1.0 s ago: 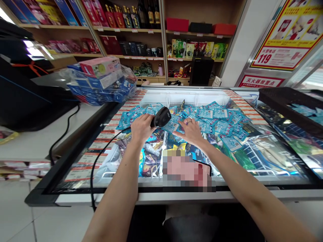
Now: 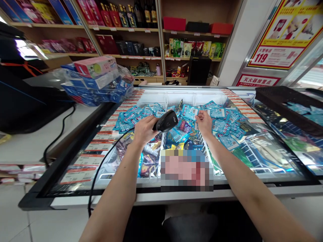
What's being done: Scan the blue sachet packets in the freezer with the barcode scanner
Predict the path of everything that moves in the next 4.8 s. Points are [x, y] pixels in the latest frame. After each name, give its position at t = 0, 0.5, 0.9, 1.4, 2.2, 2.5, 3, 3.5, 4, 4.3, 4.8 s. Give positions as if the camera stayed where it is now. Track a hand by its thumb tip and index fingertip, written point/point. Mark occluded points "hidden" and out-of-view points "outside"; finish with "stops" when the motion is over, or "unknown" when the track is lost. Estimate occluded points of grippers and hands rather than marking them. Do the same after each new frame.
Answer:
black corded barcode scanner: [166, 122] [170, 124] [170, 124] [171, 123] [165, 121] [163, 119] [161, 118] [163, 119] [164, 118] [166, 120] [166, 121]
blue sachet packet: [190, 112] [189, 113] [189, 113] [189, 113] [209, 110] [209, 109] [209, 109] [209, 109] hidden hidden hidden
right hand: [196, 116]/[197, 112] [196, 116]/[197, 112] [196, 116]/[197, 112] [196, 116]/[197, 112] [211, 112]/[211, 111] [206, 114]/[206, 110] [182, 128]/[182, 128] [182, 130]/[183, 121] [182, 130]/[183, 120] [180, 134]/[182, 124] [181, 133]/[183, 119]

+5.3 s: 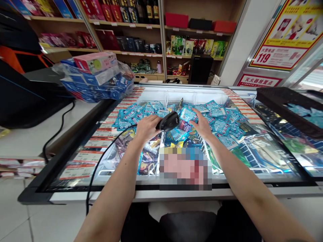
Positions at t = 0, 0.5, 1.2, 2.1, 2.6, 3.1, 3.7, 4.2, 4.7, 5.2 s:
black corded barcode scanner: [169, 122] [171, 123] [171, 123] [162, 118] [158, 116] [157, 114] [160, 116] [163, 121] stops
blue sachet packet: [187, 114] [188, 115] [188, 115] [210, 108] [209, 107] hidden hidden hidden hidden hidden
blue sachet packet: hidden hidden hidden hidden hidden [169, 124] [176, 122] [184, 113] stops
left hand: [161, 126]/[163, 121] [163, 127]/[165, 122] [163, 127]/[165, 122] [156, 125]/[156, 119] [152, 123]/[152, 117] [151, 122]/[151, 116] [153, 124]/[153, 117] [156, 127]/[157, 121] stops
right hand: [191, 121]/[193, 109] [193, 119]/[194, 111] [194, 119]/[195, 111] [210, 113]/[212, 108] [194, 117]/[193, 113] [171, 131]/[168, 123] [176, 127]/[182, 119] [189, 117]/[191, 112] stops

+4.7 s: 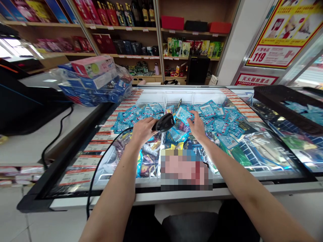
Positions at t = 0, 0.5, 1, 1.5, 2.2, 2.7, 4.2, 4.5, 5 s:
black corded barcode scanner: [164, 123] [164, 123] [164, 123] [160, 121] [157, 118] [159, 118] [167, 122] [167, 123] [160, 118]
blue sachet packet: [184, 115] [184, 115] [185, 114] [209, 107] [208, 108] hidden hidden hidden hidden
blue sachet packet: hidden hidden hidden hidden [170, 123] [174, 123] [181, 114] [181, 115] [184, 112]
left hand: [157, 129]/[158, 123] [156, 129]/[159, 123] [156, 129]/[158, 123] [154, 128]/[155, 121] [152, 125]/[151, 118] [153, 126]/[153, 119] [159, 129]/[161, 122] [159, 129]/[161, 123] [153, 125]/[154, 119]
right hand: [189, 119]/[190, 113] [189, 120]/[190, 112] [190, 118]/[191, 111] [206, 114]/[209, 107] [170, 135]/[167, 126] [177, 126]/[180, 118] [187, 119]/[187, 121] [187, 119]/[187, 121] [190, 117]/[190, 117]

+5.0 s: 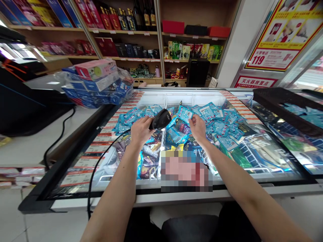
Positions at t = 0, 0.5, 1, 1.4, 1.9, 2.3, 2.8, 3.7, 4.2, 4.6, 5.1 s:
black corded barcode scanner: [160, 120] [150, 114] [150, 114] [151, 115] [155, 118] [158, 119] [160, 121] [163, 122] [164, 122] [164, 122] [160, 120]
blue sachet packet: [185, 114] [202, 113] [202, 113] hidden hidden hidden hidden hidden hidden hidden hidden
blue sachet packet: hidden hidden hidden [163, 122] [171, 125] [172, 125] [181, 115] [183, 112] [183, 112] [183, 112] [193, 112]
left hand: [154, 127]/[155, 121] [146, 122]/[144, 117] [145, 121]/[144, 118] [147, 124]/[145, 119] [150, 125]/[150, 121] [152, 127]/[152, 121] [155, 128]/[154, 122] [156, 129]/[157, 123] [157, 129]/[156, 125] [157, 129]/[157, 123] [155, 127]/[154, 122]
right hand: [190, 119]/[190, 119] [207, 116]/[208, 112] [176, 127]/[176, 118] [168, 132]/[165, 125] [178, 127]/[179, 128] [177, 128]/[179, 124] [190, 118]/[190, 118] [190, 117]/[192, 119] [190, 117]/[192, 118] [190, 117]/[192, 118] [199, 113]/[201, 113]

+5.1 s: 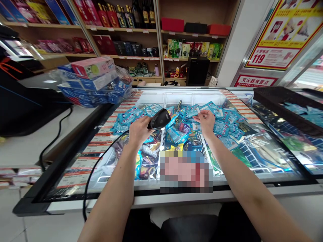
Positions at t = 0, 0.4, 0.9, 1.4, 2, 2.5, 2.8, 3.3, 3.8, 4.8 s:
black corded barcode scanner: [159, 120] [159, 121] [159, 121] [150, 115] [139, 119] [128, 118] [133, 119] [144, 121] [142, 120] [150, 120]
blue sachet packet: [192, 112] [199, 109] [197, 110] hidden hidden hidden hidden hidden hidden hidden
blue sachet packet: hidden hidden hidden hidden hidden hidden hidden [160, 109] [160, 110] [170, 102]
left hand: [154, 126]/[153, 121] [154, 128]/[153, 122] [153, 127]/[153, 122] [145, 123]/[145, 117] [132, 126]/[132, 120] [130, 124]/[122, 121] [134, 126]/[127, 123] [143, 129]/[139, 125] [140, 127]/[137, 122] [145, 130]/[144, 121]
right hand: [199, 112]/[201, 112] [205, 111]/[204, 109] [196, 118]/[197, 118] [175, 121]/[173, 115] [155, 116]/[158, 107] [143, 120]/[147, 112] [149, 124]/[150, 117] [165, 119]/[163, 113] [162, 112]/[163, 110] [178, 105]/[178, 105]

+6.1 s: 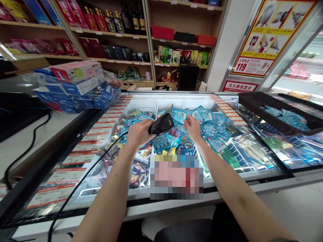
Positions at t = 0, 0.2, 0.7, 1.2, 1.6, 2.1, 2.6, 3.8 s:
black corded barcode scanner: [162, 125] [162, 126] [157, 126] [153, 125] stops
blue sachet packet: [179, 116] [179, 117] [188, 111] [201, 111] [195, 112] stops
left hand: [153, 131]/[155, 127] [154, 131]/[155, 127] [149, 131]/[151, 126] [144, 131]/[147, 126] stops
right hand: [184, 120]/[184, 119] [184, 120]/[184, 119] [192, 116]/[196, 111] [205, 115]/[210, 110] [183, 122]/[181, 115] [173, 130]/[170, 128] [180, 124]/[178, 124] [182, 130]/[177, 128]

